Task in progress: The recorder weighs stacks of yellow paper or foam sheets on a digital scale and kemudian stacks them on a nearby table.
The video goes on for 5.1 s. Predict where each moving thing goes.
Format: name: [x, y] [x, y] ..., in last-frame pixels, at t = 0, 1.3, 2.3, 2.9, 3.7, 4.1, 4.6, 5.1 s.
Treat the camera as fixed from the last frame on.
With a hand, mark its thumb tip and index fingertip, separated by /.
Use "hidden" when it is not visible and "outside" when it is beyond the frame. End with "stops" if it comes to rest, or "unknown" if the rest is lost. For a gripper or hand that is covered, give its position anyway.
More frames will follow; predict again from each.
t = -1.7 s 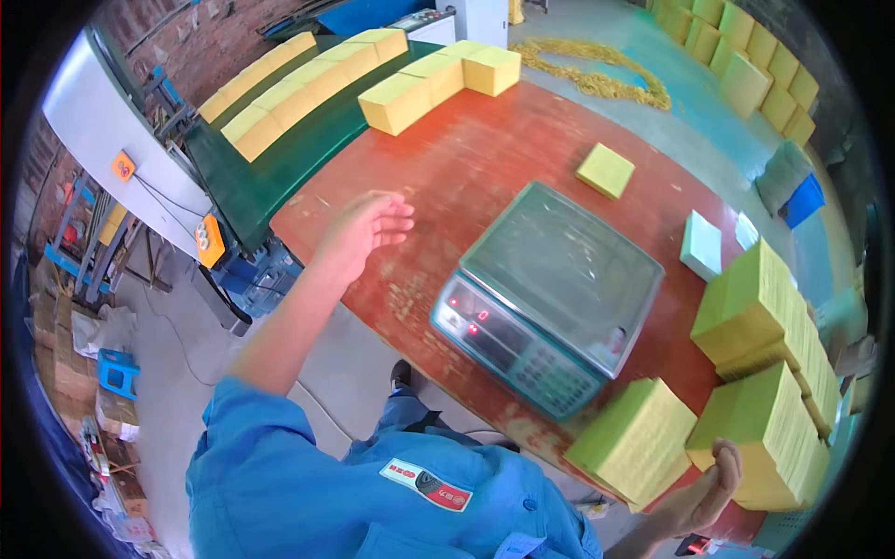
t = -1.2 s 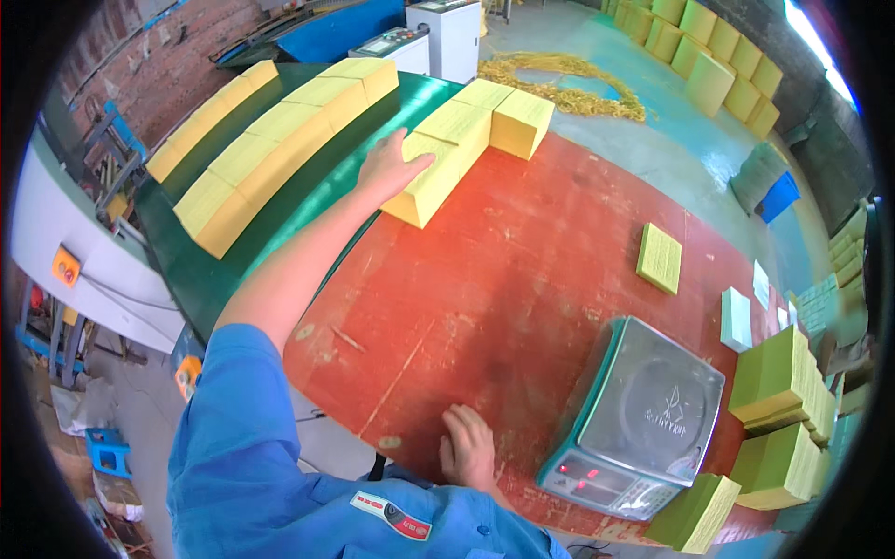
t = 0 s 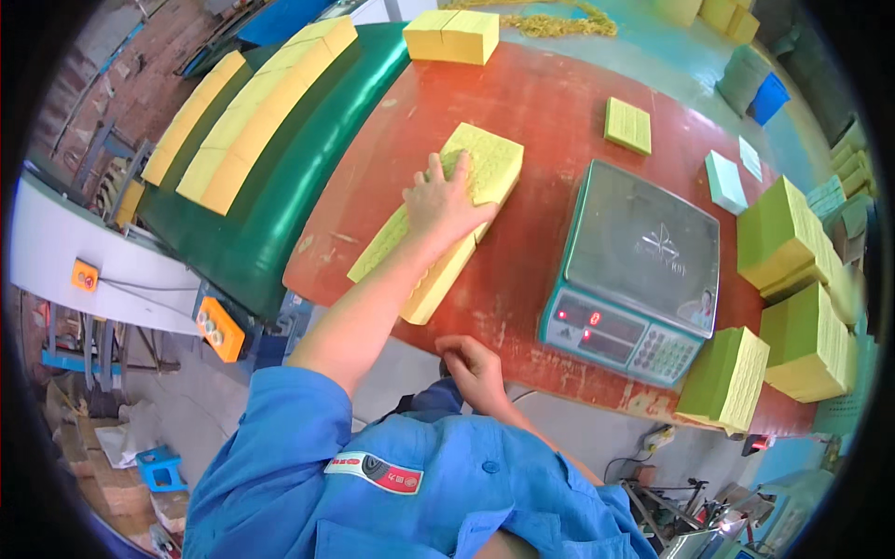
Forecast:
yellow paper stack: [413, 266] [576, 277] [656, 231] [660, 256] stops
yellow paper stack: [482, 165] [474, 226] [486, 221] [410, 310] [410, 342] [718, 173] [705, 178] [703, 184]
left hand: [483, 207]/[453, 154] [555, 262]/[582, 237] [495, 256]/[487, 194] [344, 332]/[342, 306] [367, 362]/[386, 334] [676, 109]/[676, 124] [702, 123]/[676, 140] [700, 132]/[676, 150]
right hand: [450, 352]/[443, 343] [613, 400]/[633, 347] [651, 260]/[670, 220] [437, 320]/[450, 281] [485, 363]/[492, 333] [749, 218]/[722, 205] [726, 204]/[707, 198] [719, 215]/[701, 208]

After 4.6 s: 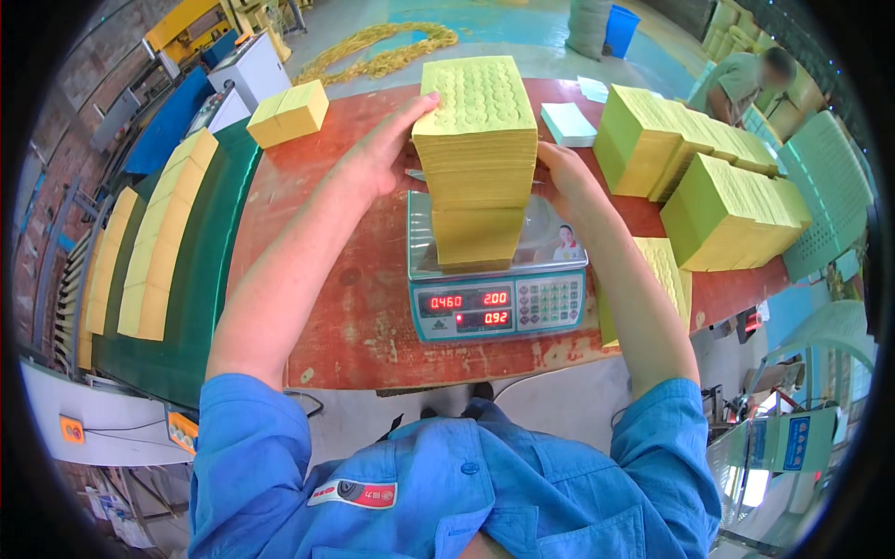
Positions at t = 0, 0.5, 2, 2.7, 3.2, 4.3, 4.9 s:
small bunch of yellow sheets: hidden hidden hidden hidden hidden [485, 87] [537, 98]
left hand: [435, 94]/[448, 118] [438, 101]/[448, 125] [319, 295]/[358, 280] [333, 344]/[359, 334] [433, 328]/[454, 319] [469, 129]/[472, 107] [481, 133]/[493, 118]
right hand: [527, 141]/[510, 146] [524, 154]/[509, 158] [586, 261]/[562, 236] [590, 353]/[561, 334] [612, 353]/[576, 345] [553, 345]/[526, 337] [577, 302]/[540, 287]

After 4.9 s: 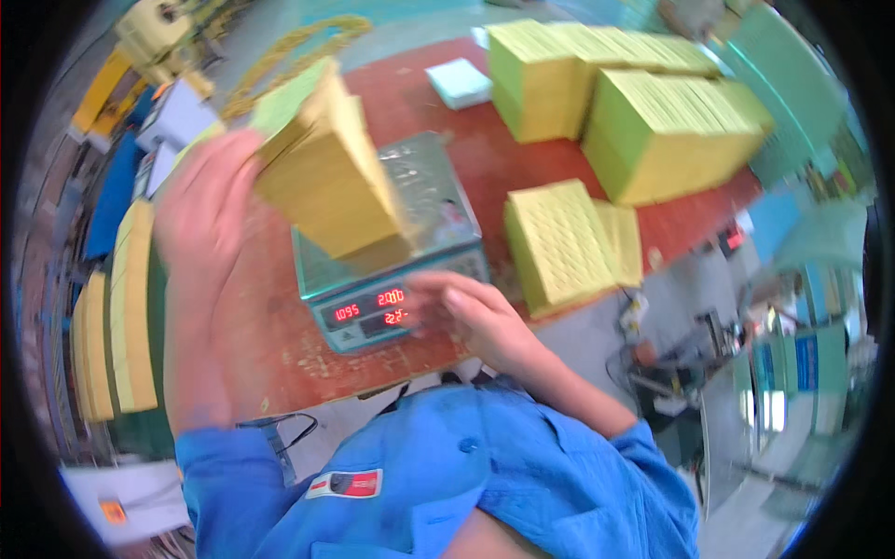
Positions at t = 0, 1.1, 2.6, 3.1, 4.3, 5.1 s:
yellow paper stack: [352, 217] [352, 217] [352, 214] [366, 269] stops
yellow paper stack: [310, 147] [310, 147] [314, 145] [329, 198] [305, 201] [317, 197]
thin pile of yellow sheets: [622, 242] [622, 242] [622, 242] [622, 242] [615, 266] [626, 263]
small bunch of yellow sheets: [289, 105] [570, 234] stops
left hand: [250, 171]/[252, 152] [532, 261]/[532, 269] [254, 118]/[292, 130] [277, 188]/[304, 189] [249, 185]/[280, 185] [265, 181]/[293, 187]
right hand: [447, 296]/[409, 286] [598, 231]/[587, 197] [374, 136]/[371, 131] [418, 277]/[419, 247] [640, 294]/[645, 286] [589, 254]/[572, 248]

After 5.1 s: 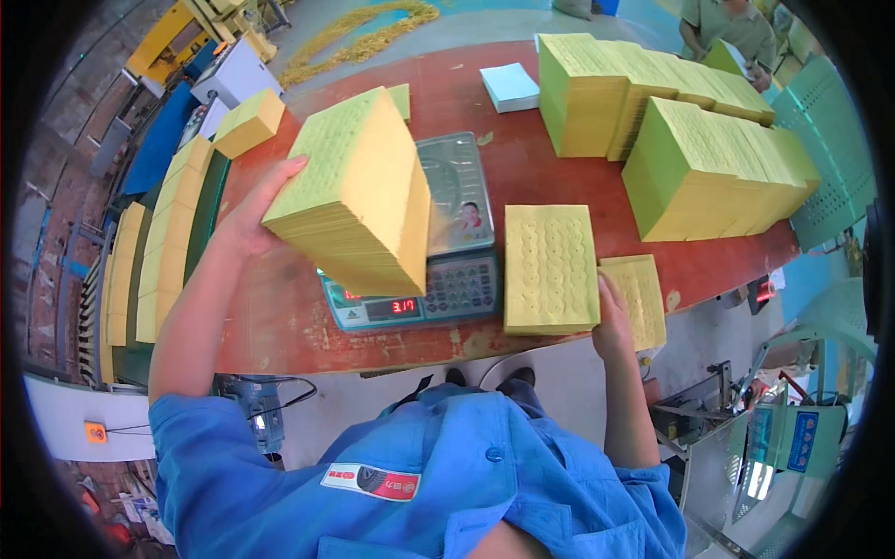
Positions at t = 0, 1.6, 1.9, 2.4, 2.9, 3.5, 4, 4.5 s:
yellow paper stack: [385, 252] [605, 182] [607, 186] [597, 209] [613, 207] [608, 217] [617, 189] [617, 189]
yellow paper stack: [345, 179] [574, 101] [579, 104] [579, 143] [599, 138] [613, 149] [638, 150] [638, 150]
left hand: [299, 156]/[327, 165] [538, 76]/[556, 91] [549, 84]/[559, 94] [572, 120]/[578, 141] [586, 125]/[590, 145] [618, 137]/[605, 152] [531, 170]/[524, 162] [247, 358]/[257, 348]
right hand: [604, 282]/[589, 272] [649, 208]/[630, 193] [650, 209]/[629, 196] [628, 221]/[610, 214] [640, 239]/[627, 231] [643, 243]/[650, 234] [710, 273]/[708, 265] [393, 343]/[382, 342]

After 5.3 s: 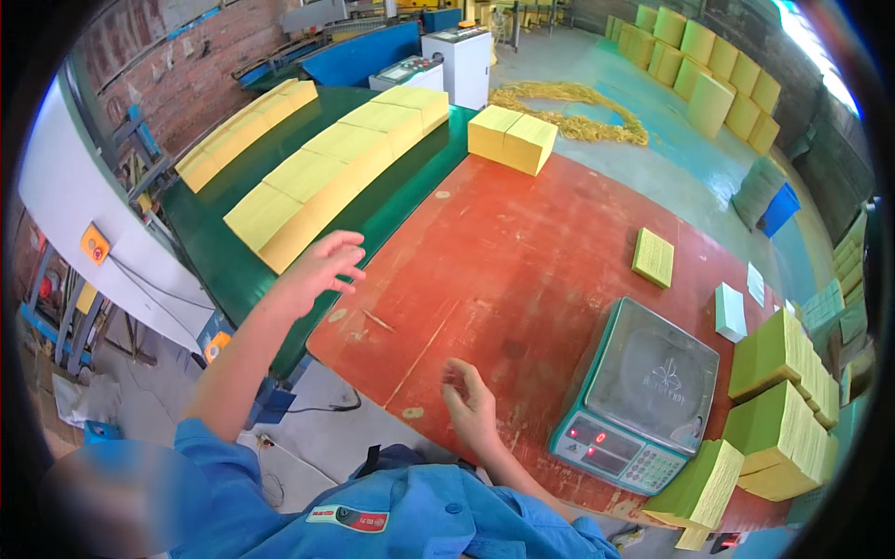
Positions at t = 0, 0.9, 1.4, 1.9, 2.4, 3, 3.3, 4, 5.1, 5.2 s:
yellow paper stack: [491, 133] [494, 133] [488, 171] [434, 283] [418, 342] [402, 363] [391, 380] [367, 384] [672, 368] [667, 367]
yellow paper stack: [530, 144] [539, 146] [533, 188] [488, 304] [485, 366] [502, 335] [498, 343] stops
left hand: [359, 250]/[362, 242] [481, 112]/[474, 118] [468, 161]/[471, 162] [409, 288]/[412, 275] [420, 325]/[414, 281] [440, 350]/[445, 319] [428, 381]/[437, 347] [363, 369]/[381, 350] [570, 404]/[577, 393] [550, 407]/[540, 359]
right hand: [447, 387]/[451, 364] [545, 122]/[565, 110] [523, 169]/[537, 158] [488, 293]/[509, 267] [443, 419]/[456, 372] [476, 378]/[485, 341] [437, 450]/[433, 440] [410, 466]/[427, 423] [682, 376]/[692, 353] [684, 374]/[692, 353]

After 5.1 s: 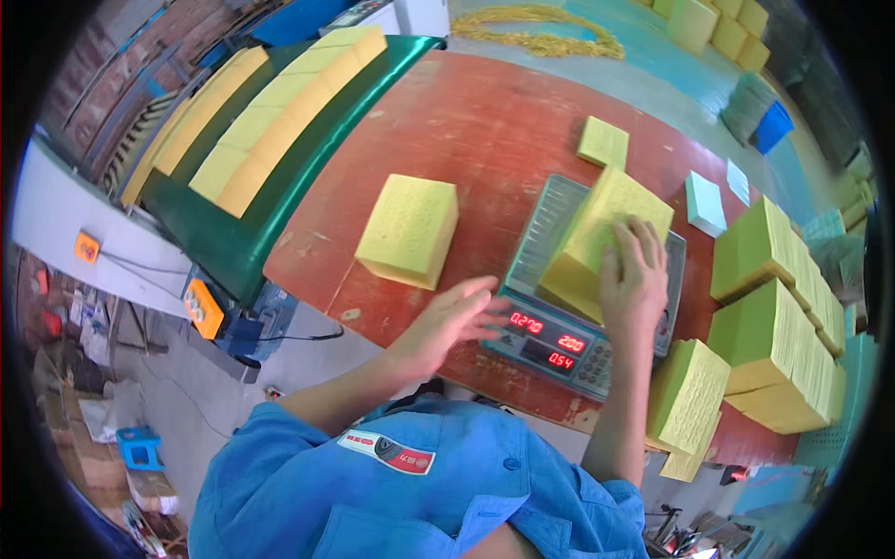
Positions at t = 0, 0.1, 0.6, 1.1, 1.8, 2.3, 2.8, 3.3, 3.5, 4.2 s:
yellow paper stack: [604, 245] [597, 244] [588, 244] [587, 277] [587, 277] [587, 277] [587, 277] [587, 277] [587, 277] [606, 251]
yellow paper stack: [408, 231] [408, 231] [402, 260] [358, 287] [353, 332] [637, 177] [639, 189] [644, 193] [645, 195] [643, 164]
left hand: [475, 284]/[493, 276] [453, 288]/[436, 238] [387, 297]/[408, 249] [310, 314]/[319, 306] [318, 340]/[341, 326] [610, 135]/[619, 151] [636, 146]/[625, 163] [632, 156]/[619, 174] [627, 148]/[620, 175] [592, 170]/[605, 178]
right hand: [615, 252]/[623, 225] [617, 250]/[624, 225] [606, 253]/[617, 222] [380, 298]/[399, 266] [403, 355]/[419, 333] [686, 228]/[662, 219] [675, 229]/[656, 226] [671, 237]/[652, 231] [670, 242]/[653, 233] [668, 213]/[646, 202]

